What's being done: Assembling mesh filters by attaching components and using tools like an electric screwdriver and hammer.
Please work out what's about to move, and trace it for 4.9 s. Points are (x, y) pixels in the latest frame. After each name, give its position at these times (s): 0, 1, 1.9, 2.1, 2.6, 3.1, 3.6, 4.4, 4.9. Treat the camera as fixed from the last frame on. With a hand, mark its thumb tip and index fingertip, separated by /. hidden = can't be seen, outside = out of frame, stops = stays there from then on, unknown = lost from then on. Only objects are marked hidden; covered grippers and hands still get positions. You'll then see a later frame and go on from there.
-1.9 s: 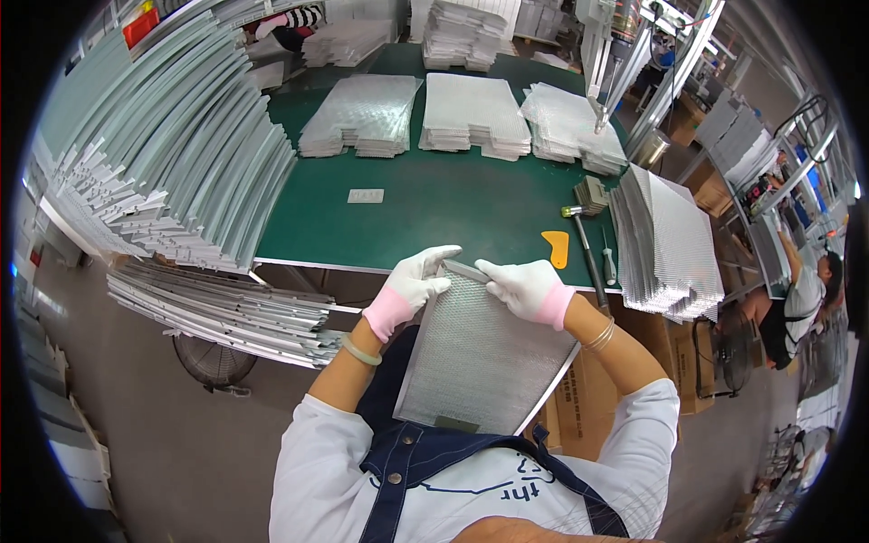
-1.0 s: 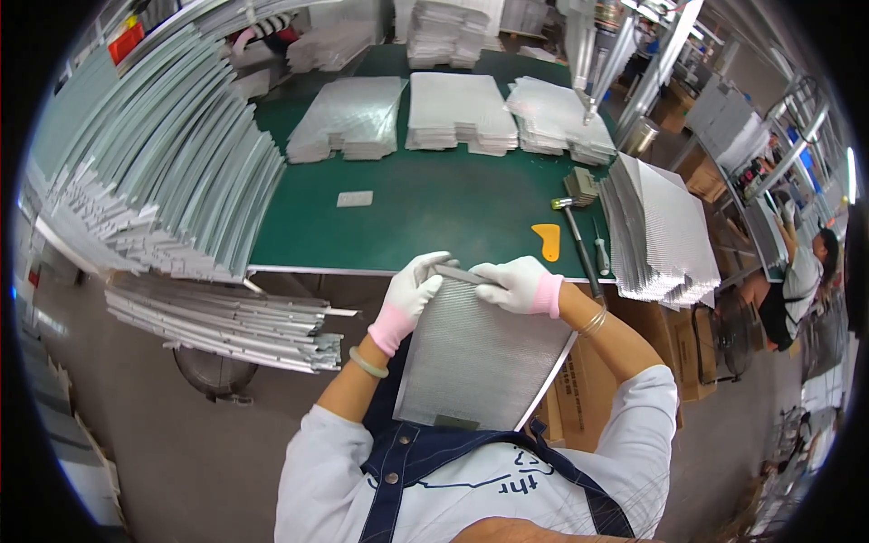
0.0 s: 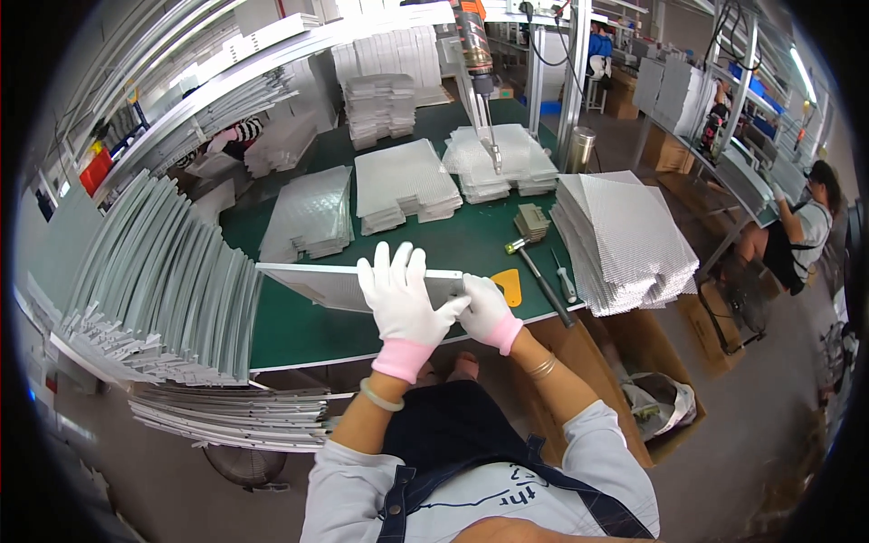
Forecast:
framed metal mesh filter: (356, 289) (359, 280) (359, 275) stops
hammer with yellow-green tip: (538, 277) (480, 309) (522, 231) (522, 184) (541, 242) (522, 284) stops
orange electric screwdriver with gray screw feeder: (474, 61) (474, 61) (474, 61) (474, 61) (474, 61) (474, 61) (474, 61) (426, 106) (415, 114)
left hand: (463, 298)/(418, 255) (463, 274)/(427, 258) (461, 262)/(431, 254) (462, 261)/(432, 256) (461, 263)/(432, 255) (459, 262)/(431, 253) (459, 265)/(432, 257) (465, 251)/(449, 234) (463, 249)/(454, 233)
right hand: (452, 304)/(455, 293) (502, 286)/(479, 301) (501, 218)/(515, 226) (493, 199)/(509, 210) (516, 233)/(524, 244) (518, 223)/(528, 206) (452, 41)/(480, 20) (410, 32)/(410, 44) (401, 43)/(401, 42)

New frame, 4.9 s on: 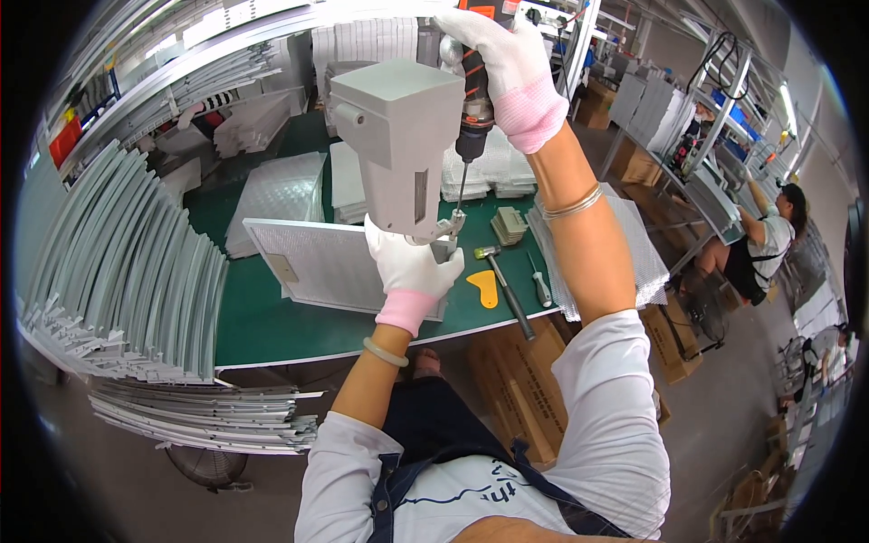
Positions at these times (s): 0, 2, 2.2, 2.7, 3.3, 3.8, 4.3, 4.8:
framed metal mesh filter: (344, 266) (347, 266) (346, 269) (347, 267) (344, 274) (394, 242) (485, 236) (489, 243)
orange electric screwdriver with gray screw feeder: (451, 109) (430, 135) (432, 139) (440, 123) (497, 98) (539, 108) (560, 107) (481, 28)
left hand: (455, 250)/(447, 232) (460, 253)/(451, 246) (462, 259)/(440, 252) (454, 253)/(438, 241) (289, 258)/(246, 241) (373, 245)/(376, 206) (473, 177)/(462, 164) (472, 191)/(457, 175)
right hand: (455, 31)/(451, 30) (414, 97)/(419, 93) (417, 101)/(422, 96) (446, 77)/(449, 82) (512, 37)/(519, 48) (556, 26)/(554, 29) outside outside

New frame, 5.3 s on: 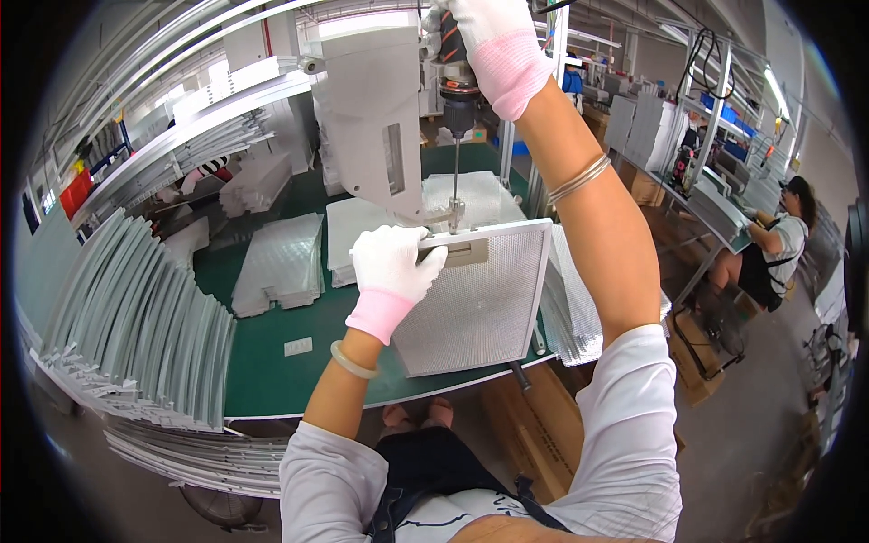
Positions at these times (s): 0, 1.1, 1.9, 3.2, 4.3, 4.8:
framed metal mesh filter: (464, 299) (463, 302) (464, 300) (381, 360) (359, 356) (359, 359)
hammer with yellow-green tip: (520, 376) (520, 376) (520, 376) (505, 331) (338, 379) (340, 380)
orange electric screwdriver with gray screw feeder: (428, 88) (423, 104) (423, 108) (418, 112) stops
left hand: (440, 252)/(423, 247) (455, 251)/(426, 244) (461, 248)/(431, 237) (307, 350)/(302, 346) (395, 427)/(375, 402) (393, 426)/(375, 404)
right hand: outside (418, 39)/(409, 59) (416, 48)/(404, 67) (501, 337)/(513, 333) (323, 383)/(335, 381) (329, 381)/(340, 379)

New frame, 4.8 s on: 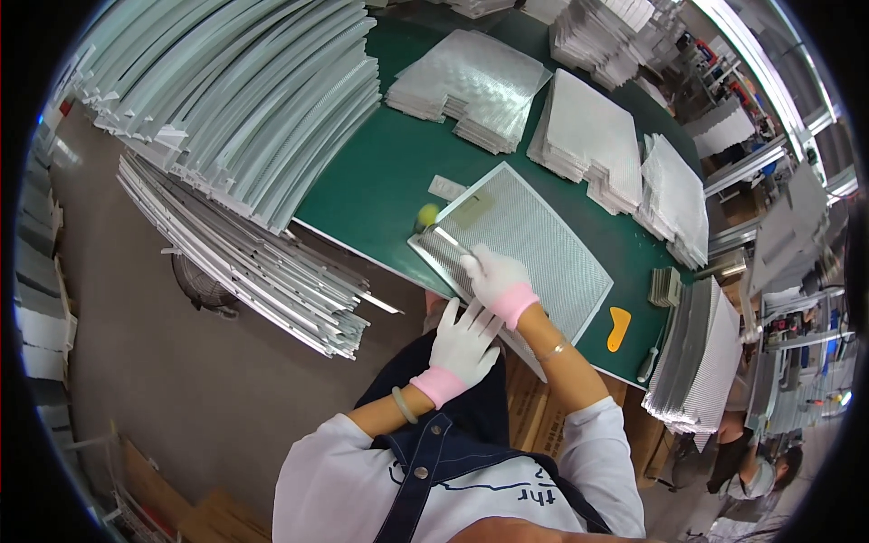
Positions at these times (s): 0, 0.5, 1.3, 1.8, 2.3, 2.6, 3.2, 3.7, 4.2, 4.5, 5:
framed metal mesh filter: (516, 258) (507, 261) (504, 266) (495, 261) (484, 254) (484, 250) (474, 257) (477, 267) (477, 253) outside hidden
hammer with yellow-green tip: (466, 254) (554, 209) (511, 192) (605, 312) (606, 308) (611, 307) (604, 286) (579, 371) (624, 312) (630, 341) (634, 346)
left hand: (496, 351)/(498, 318) (422, 244)/(408, 215) (408, 242)/(404, 222) (399, 234)/(396, 216) (394, 228)/(389, 209) (413, 225)/(400, 201) (394, 258)/(385, 251) (392, 277)/(391, 279) (397, 259)/(402, 264) (39, 201)/(81, 142) unknown
right hand: (468, 258)/(477, 260) (553, 205)/(554, 212) (511, 191)/(513, 199) (611, 313)/(604, 316) (618, 311)/(612, 317) (614, 316)/(603, 319) (612, 297)/(600, 300) (596, 382)/(594, 382) (629, 337)/(631, 335) (618, 344)/(631, 329) (579, 333)/(583, 321)

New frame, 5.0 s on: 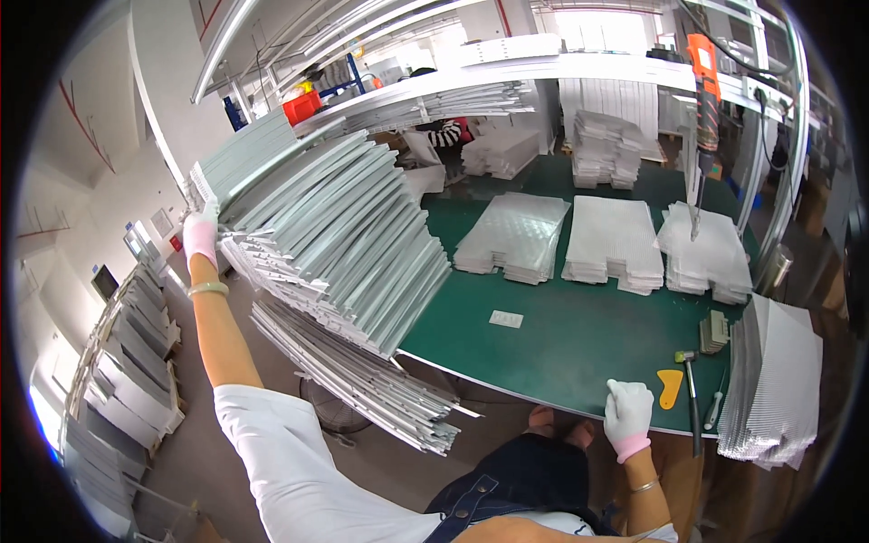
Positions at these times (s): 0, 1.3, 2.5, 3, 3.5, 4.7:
shiny notched mesh sheet: (516, 231) (506, 230) (572, 358) stops
fine notched mesh sheet: (612, 236) (612, 236) (612, 236) (610, 234) (610, 227) (568, 205)
left hand: (215, 199)/(217, 208) (459, 243)/(453, 239) (504, 328)/(495, 312) (562, 254)/(555, 245) (575, 221)/(564, 216) (548, 222)/(549, 220)
right hand: (612, 396)/(611, 384) (521, 265)/(531, 257) (627, 383)/(646, 370) (633, 284)/(647, 268) (628, 280)/(641, 273) (660, 255)/(671, 251)

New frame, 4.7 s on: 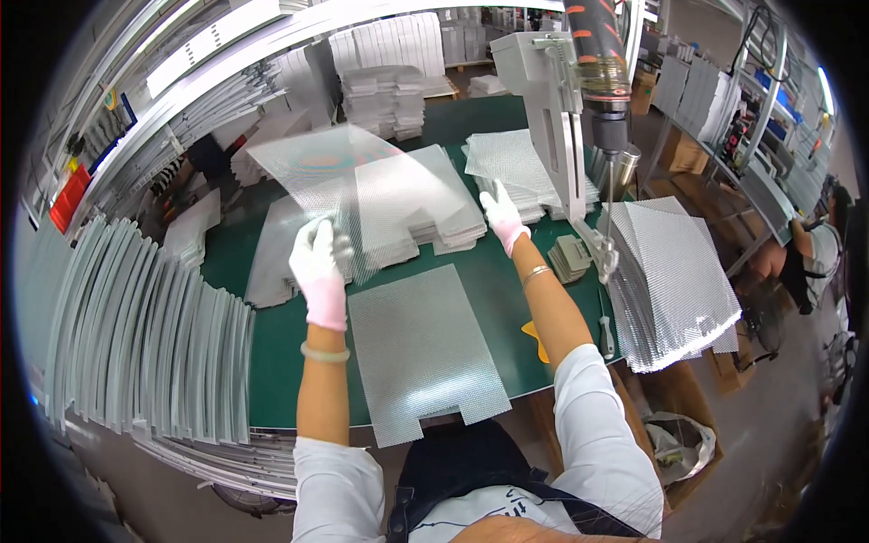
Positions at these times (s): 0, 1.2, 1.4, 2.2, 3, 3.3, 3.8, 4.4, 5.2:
fine notched mesh sheet: (346, 190) (423, 346) stops
coarse notched mesh sheet: (520, 166) (520, 166) (520, 166) (520, 166) (520, 166) (521, 175) (496, 137) (514, 159) (508, 151)
left hand: (325, 224)/(328, 219) (380, 394)/(359, 381) (382, 394)/(362, 382) (385, 398)/(360, 385) (385, 401)/(371, 387) (380, 409)/(364, 392) (377, 413)/(362, 395) (385, 397)/(370, 384) (387, 395)/(369, 382)
right hand: (482, 197)/(494, 187) (491, 362)/(493, 348) (492, 362)/(495, 346) (489, 366)/(495, 351) (566, 217)/(572, 215) (546, 194)/(563, 184) (550, 131)/(545, 122) (552, 166)/(546, 151) (569, 154)/(565, 139)

